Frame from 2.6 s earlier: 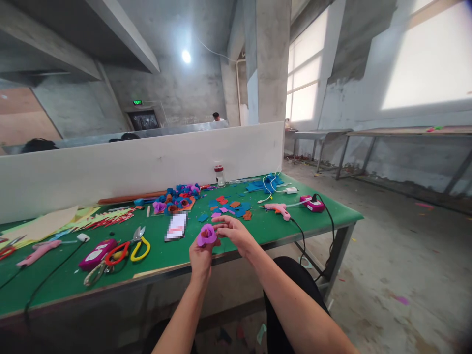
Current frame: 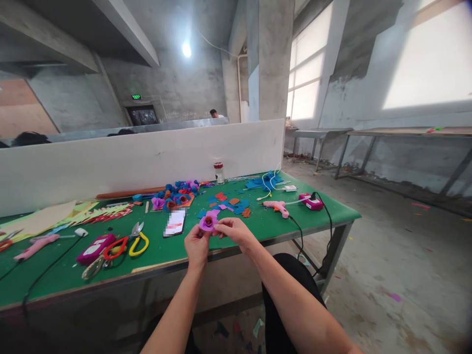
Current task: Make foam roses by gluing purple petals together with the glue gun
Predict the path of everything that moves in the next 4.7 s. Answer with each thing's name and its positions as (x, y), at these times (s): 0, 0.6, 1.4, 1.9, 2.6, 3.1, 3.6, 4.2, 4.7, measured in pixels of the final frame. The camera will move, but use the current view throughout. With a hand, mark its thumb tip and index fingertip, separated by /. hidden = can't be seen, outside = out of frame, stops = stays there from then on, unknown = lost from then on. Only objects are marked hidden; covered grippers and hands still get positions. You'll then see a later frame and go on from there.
purple foam rose: (209, 221) (209, 224) (200, 225) (202, 225) (203, 224) (205, 225) (195, 229) (198, 231) (209, 213)
left hand: (213, 227)/(211, 225) (212, 230)/(211, 231) (199, 230)/(198, 227) (202, 231)/(200, 226) (203, 235)/(202, 233) (204, 236)/(204, 233) (201, 231)/(198, 229) (210, 235)/(206, 231) (211, 235)/(208, 233)
right hand: (213, 226)/(214, 231) (216, 218)/(214, 231) (207, 227)/(206, 234) (207, 231)/(206, 233) (202, 234)/(201, 237) (203, 232)/(203, 237) (203, 239)/(206, 246) (211, 233)/(206, 234) (214, 231)/(215, 233)

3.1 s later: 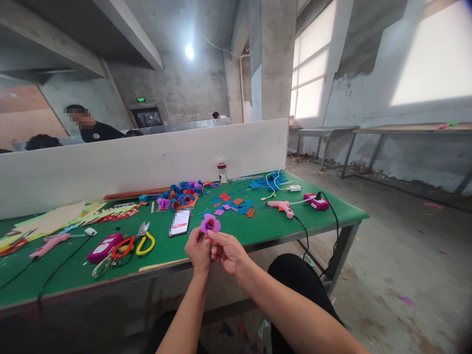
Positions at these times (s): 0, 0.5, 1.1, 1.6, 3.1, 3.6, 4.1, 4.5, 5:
purple foam rose: (210, 224) (200, 229) (203, 231) (214, 213) (228, 188) (219, 188) (219, 185) (217, 185) (213, 189)
left hand: (209, 235)/(209, 232) (206, 231)/(203, 229) (215, 235)/(211, 231) (216, 235)/(213, 232) (197, 256)/(198, 253) (219, 195)/(222, 197) (225, 192)/(223, 192) (220, 192)/(220, 192) (222, 194)/(219, 194)
right hand: (208, 231)/(208, 236) (208, 238)/(211, 245) (215, 233)/(211, 234) (219, 230)/(220, 233) (228, 206)/(228, 208) (219, 199)/(219, 203) (241, 191)/(241, 191) (251, 198)/(249, 199) (240, 212)/(242, 211)

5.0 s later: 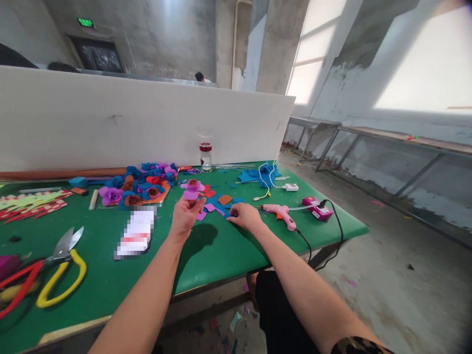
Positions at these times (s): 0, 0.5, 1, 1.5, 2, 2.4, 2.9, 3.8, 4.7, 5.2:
purple foam rose: (193, 189) (195, 189) (202, 197) (208, 209) (212, 214) (214, 213) (218, 219) stops
pink glue gun: (280, 211) (280, 211) (280, 211) (276, 208) (278, 210) (270, 209) (241, 228) (236, 230) stops
blue foam piece: (228, 213) (217, 204) hidden (221, 280) (200, 259) (198, 256) (188, 265) stops
left hand: (207, 199)/(203, 196) (218, 201)/(218, 203) (218, 226)/(212, 223) (212, 231)/(210, 232) (209, 234)/(207, 235) (211, 232)/(208, 234) (212, 235)/(212, 237) stops
right hand: (228, 220)/(231, 218) (228, 202)/(229, 203) (223, 224)/(226, 223) (284, 211)/(281, 214) (284, 220)/(287, 221) (274, 224)/(274, 222) (245, 246)/(240, 231) (239, 243)/(238, 243) (240, 243)/(240, 241) (241, 242)/(238, 235)

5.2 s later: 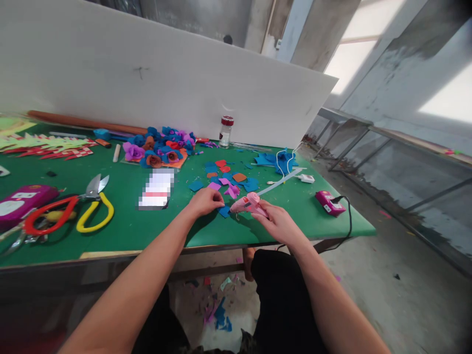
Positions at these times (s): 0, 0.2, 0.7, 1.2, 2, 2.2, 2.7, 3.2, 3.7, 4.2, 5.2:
purple foam rose: (233, 191) (233, 191) (233, 191) (233, 191) (233, 192) (234, 191) (228, 187) (229, 171) (233, 167) (230, 159) (237, 160)
pink glue gun: (249, 203) (249, 203) (252, 201) (254, 200) (249, 203) (253, 201) (269, 196) (292, 188) (295, 196) stops
blue foam piece: (224, 211) (225, 211) (225, 211) (225, 211) (225, 211) (225, 210) (227, 207) (237, 198) (235, 199) (231, 184) (250, 168)
left hand: (223, 205)/(222, 206) (224, 204)/(223, 206) (224, 205)/(223, 206) (223, 205)/(223, 206) (224, 205)/(223, 206) (223, 205)/(223, 206) (224, 201)/(222, 203) (237, 193)/(229, 192) (235, 191)/(231, 192) (231, 182)/(225, 180) (243, 179)/(238, 178)
right hand: (253, 214)/(250, 208) (255, 213)/(251, 206) (256, 213)/(252, 207) (259, 212)/(255, 207) (255, 215)/(252, 215) (257, 214)/(257, 214) (276, 203)/(270, 199) (294, 191)/(294, 202) (275, 186)/(270, 188) (235, 187)/(234, 189) (257, 167)/(253, 168)

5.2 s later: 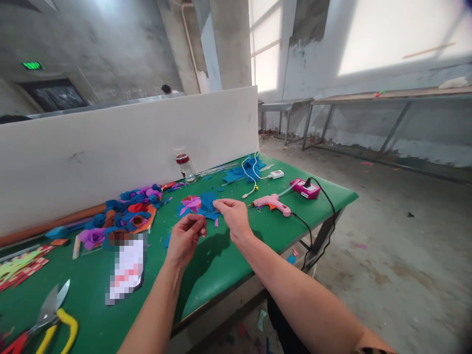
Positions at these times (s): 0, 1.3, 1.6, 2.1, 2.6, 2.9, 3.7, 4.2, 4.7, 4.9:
purple foam rose: (191, 205) (190, 206) (193, 208) (199, 210) (201, 212) (201, 212) (202, 219) (196, 219) (198, 217) (199, 214)
left hand: (204, 220)/(202, 220) (205, 222)/(203, 220) (208, 223)/(206, 221) (212, 223)/(209, 223) (212, 224)/(211, 223) (211, 225)/(211, 224) (204, 227)/(207, 223) (201, 226)/(204, 226) (205, 228)/(206, 222) (183, 222)/(184, 214)
right hand: (214, 201)/(212, 203) (212, 206)/(208, 209) (213, 206)/(208, 209) (213, 205)/(210, 210) (212, 207)/(208, 209) (210, 209)/(207, 210) (207, 221)/(200, 215) (197, 224)/(195, 215) (196, 223)/(198, 211) (200, 221)/(201, 208)

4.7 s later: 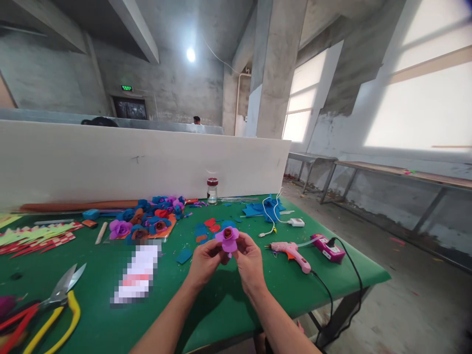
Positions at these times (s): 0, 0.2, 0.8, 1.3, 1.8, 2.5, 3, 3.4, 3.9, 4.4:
purple foam rose: (228, 239) (232, 236) (218, 260) (218, 261) (232, 238) (230, 235) (232, 236) (232, 237) (228, 234) (225, 234)
left hand: (231, 252)/(232, 247) (217, 240)/(216, 232) (211, 241)/(210, 251) (211, 250)/(206, 251) (218, 246)/(215, 251) (227, 244)/(224, 241) (231, 243)/(225, 239) (232, 243)/(225, 240) (228, 245)/(224, 242) (231, 243)/(226, 238)
right hand: (227, 244)/(230, 233) (231, 244)/(234, 231) (223, 260)/(223, 245) (221, 263)/(223, 246) (227, 248)/(231, 235) (228, 247)/(232, 242) (230, 247)/(232, 239) (229, 248)/(231, 239) (229, 246)/(233, 243) (228, 249)/(230, 245)

